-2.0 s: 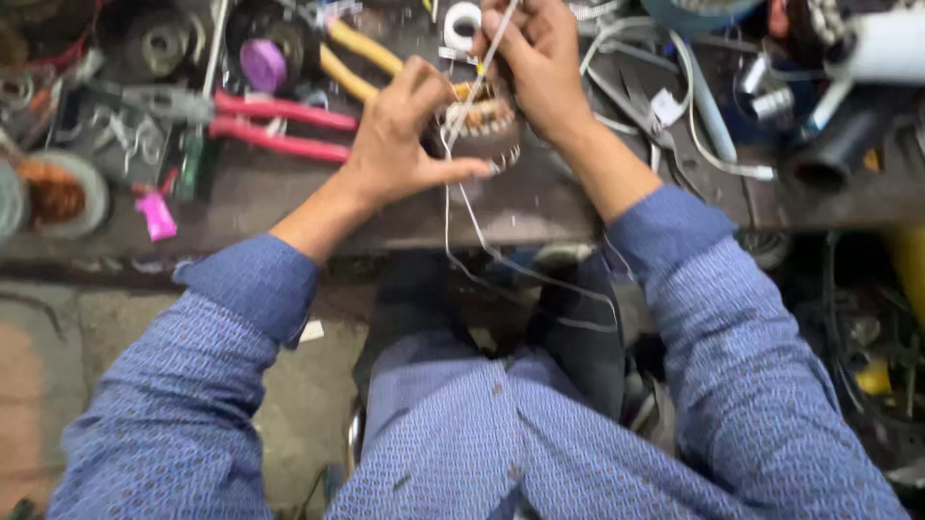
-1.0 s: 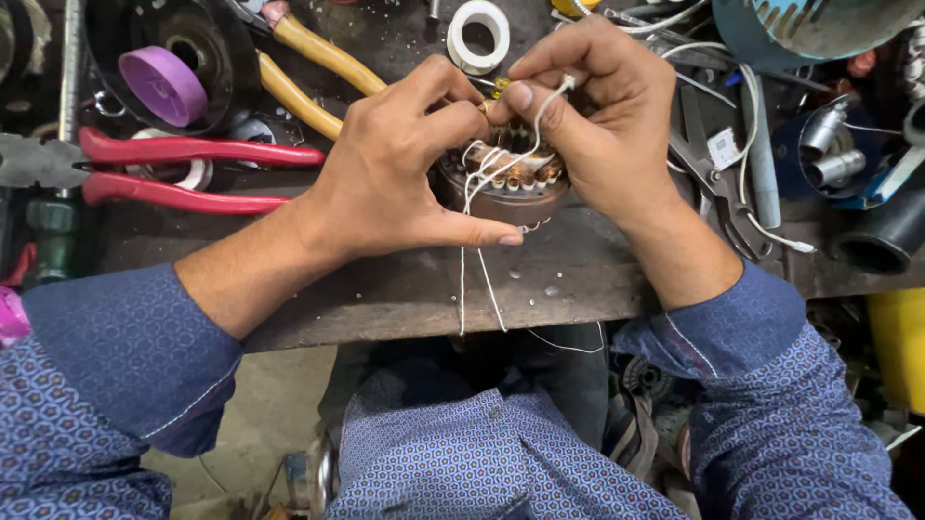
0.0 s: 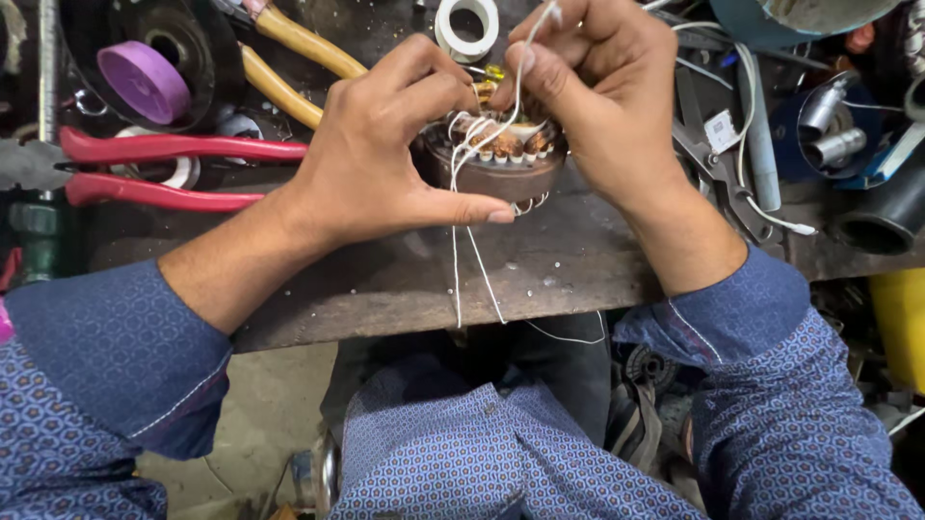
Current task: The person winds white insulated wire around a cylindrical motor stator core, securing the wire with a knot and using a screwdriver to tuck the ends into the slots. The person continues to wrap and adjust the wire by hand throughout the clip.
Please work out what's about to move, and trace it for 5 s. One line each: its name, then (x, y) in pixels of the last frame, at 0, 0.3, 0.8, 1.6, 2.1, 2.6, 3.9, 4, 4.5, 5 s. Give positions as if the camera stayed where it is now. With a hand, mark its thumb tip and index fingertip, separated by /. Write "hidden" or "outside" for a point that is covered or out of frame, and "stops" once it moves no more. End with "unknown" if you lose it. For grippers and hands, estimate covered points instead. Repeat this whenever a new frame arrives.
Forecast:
copper-wound motor stator: (494, 150) (495, 152) (494, 152) (495, 162) (498, 177) (516, 186) (510, 188) (514, 190) (525, 207) (538, 202)
white binding wire: (454, 188) (452, 189) (450, 190) (450, 197) (453, 217) (474, 220) (450, 259) (454, 264) (470, 283) (474, 294)
yellow-handled screwdriver: (493, 72) (493, 72) (493, 72) (493, 72) (493, 72) (493, 72) (781, 44) (728, 179) (581, 321) (550, 324)
left hand: (504, 217)/(461, 115) (500, 216)/(458, 114) (500, 216)/(459, 115) (501, 229)/(470, 122) (478, 252)/(473, 148) (497, 258)/(461, 160) (498, 191)/(479, 174) (503, 193)/(492, 173) (534, 202)/(532, 170) (535, 247)/(542, 190)
right hand: (518, 49)/(529, 50) (528, 37)/(536, 36) (547, 46)/(558, 45) (508, 74)/(523, 63) (524, 75)/(533, 81) (581, 49)/(585, 62) (754, 88)/(814, 29) (702, 192)/(749, 163) (576, 330)/(602, 304) (548, 336)/(567, 310)

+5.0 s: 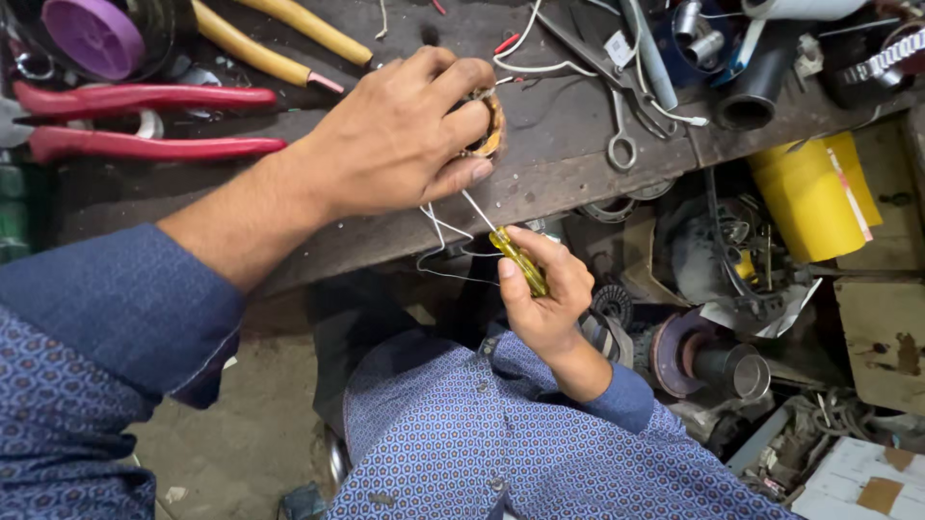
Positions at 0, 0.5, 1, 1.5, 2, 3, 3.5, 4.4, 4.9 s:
copper-wound motor stator: (474, 130) (449, 103) (453, 106) (459, 97) (461, 105) (455, 100) (451, 104) (449, 94) (441, 106)
white binding wire: (437, 225) (427, 204) (428, 202) (438, 196) (439, 201) (434, 201) (430, 199) (422, 196) (422, 206)
yellow-handled screwdriver: (507, 247) (525, 215) (503, 162) (492, 157) (480, 154) (502, 130) (475, 119) (459, 138) (476, 198)
left hand: (480, 173)/(476, 120) (442, 79)/(411, 77) (453, 85)/(410, 83) (466, 85)/(431, 70) (471, 100)/(430, 80) (461, 79)/(416, 75) (461, 84)/(423, 83) (450, 84)/(418, 73) (463, 133)/(421, 83)
right hand: (508, 258)/(519, 231) (528, 228)/(538, 195) (521, 190)/(512, 148) (505, 191)/(477, 156) (489, 174)/(483, 155) (520, 156)/(516, 135) (510, 173)/(486, 128) (475, 190)/(456, 150) (480, 217)/(493, 172)

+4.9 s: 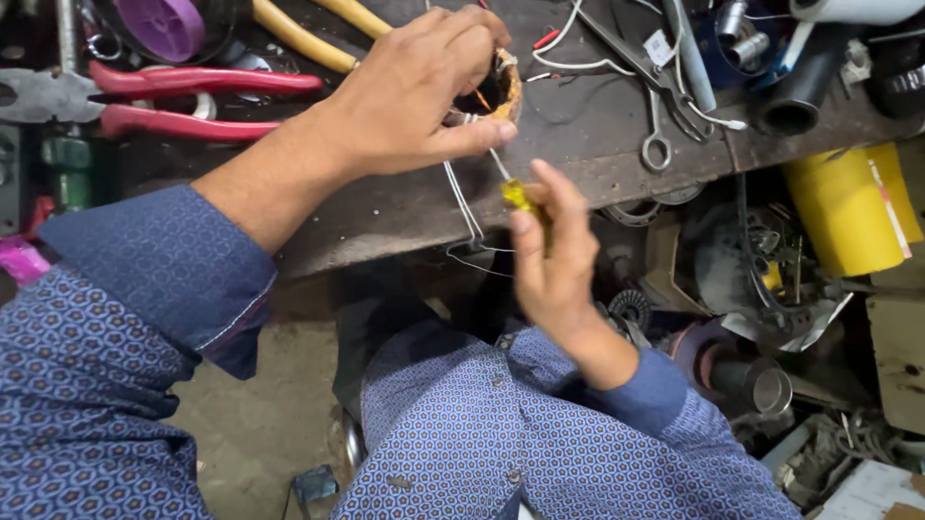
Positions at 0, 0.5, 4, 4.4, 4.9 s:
copper-wound motor stator: (488, 98) (491, 108) (476, 100) (474, 109) (471, 107)
yellow-handled screwdriver: (516, 195) (502, 181) (515, 150) (486, 180) (477, 193)
left hand: (508, 128)/(469, 73) (488, 86)/(481, 73) (463, 35)/(455, 56) (476, 57)/(468, 58) (470, 63)/(465, 61)
right hand: (517, 214)/(535, 169) (493, 196)/(514, 177) (510, 159)/(518, 143) (482, 184)/(491, 167) (475, 197)/(488, 172)

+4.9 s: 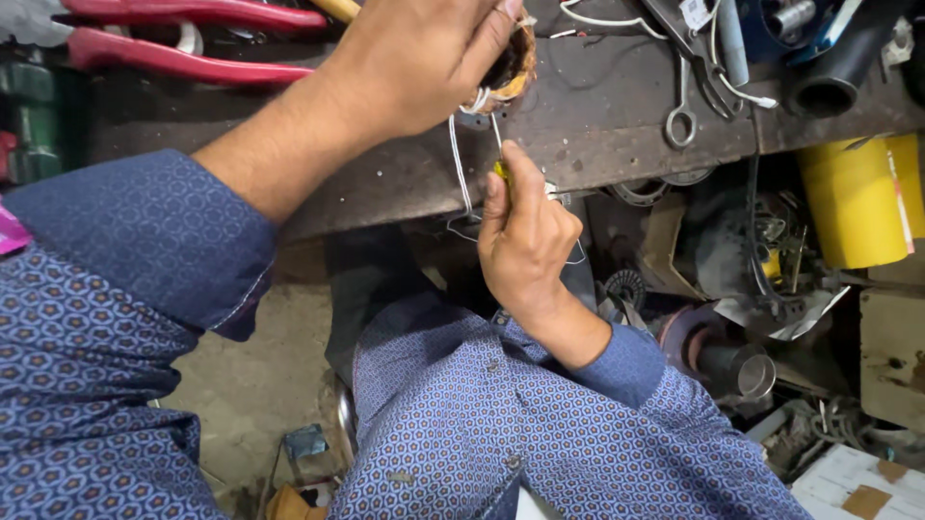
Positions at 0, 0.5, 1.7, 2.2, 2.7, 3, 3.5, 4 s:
copper-wound motor stator: (500, 69) (499, 52) (481, 69) (467, 74) (458, 48) (483, 49) (536, 82) (536, 82)
white binding wire: (461, 173) (455, 160) (444, 150) (444, 150) (444, 150) (444, 150) (449, 153) (438, 143)
yellow-handled screwdriver: (500, 166) (500, 158) (542, 138) (510, 131) (538, 146) (550, 165) (692, 40) (712, 44)
left hand: (503, 19)/(497, 17) outside outside outside outside outside (425, 35)/(398, 81) (473, 211)/(451, 225)
right hand: (494, 171)/(512, 144) (485, 162)/(508, 126) (518, 143)/(506, 176) (493, 144)/(484, 158) (503, 97)/(490, 131) (509, 115)/(499, 142) (639, 19)/outside (507, 243)/(503, 223)

